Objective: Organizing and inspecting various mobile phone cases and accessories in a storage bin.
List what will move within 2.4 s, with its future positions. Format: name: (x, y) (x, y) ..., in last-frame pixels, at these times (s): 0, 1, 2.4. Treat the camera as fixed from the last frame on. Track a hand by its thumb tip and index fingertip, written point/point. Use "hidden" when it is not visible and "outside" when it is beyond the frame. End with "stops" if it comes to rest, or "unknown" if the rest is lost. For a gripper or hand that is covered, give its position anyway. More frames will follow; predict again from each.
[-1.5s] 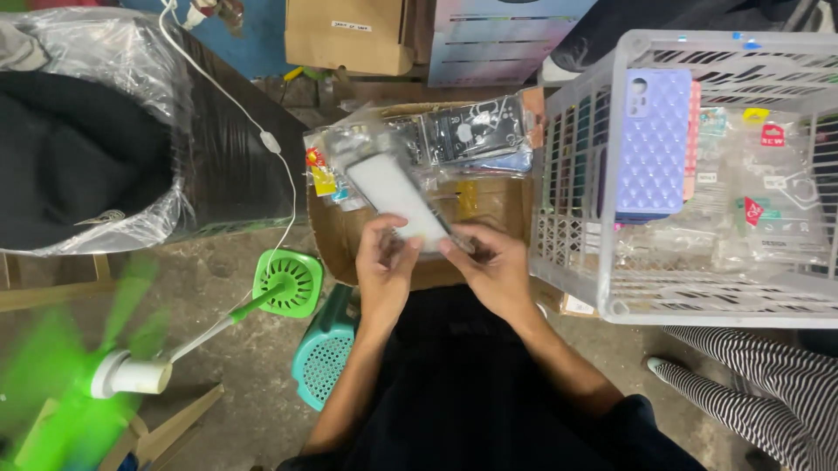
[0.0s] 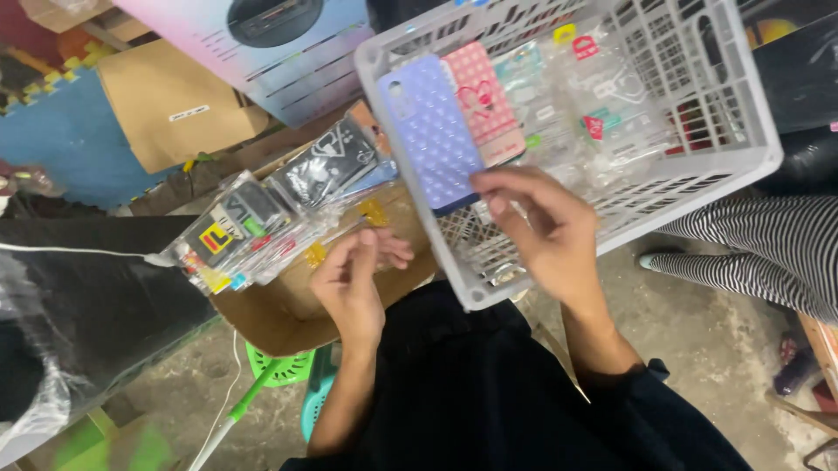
pink heart-pattern phone case with red rim: (483, 102) (496, 80) (449, 196)
left hand: (365, 238)/(382, 232) (548, 193)/(549, 184) (485, 212)/(498, 188)
right hand: (492, 209)/(480, 187) (539, 141)/(523, 124) (576, 194)/(537, 184)

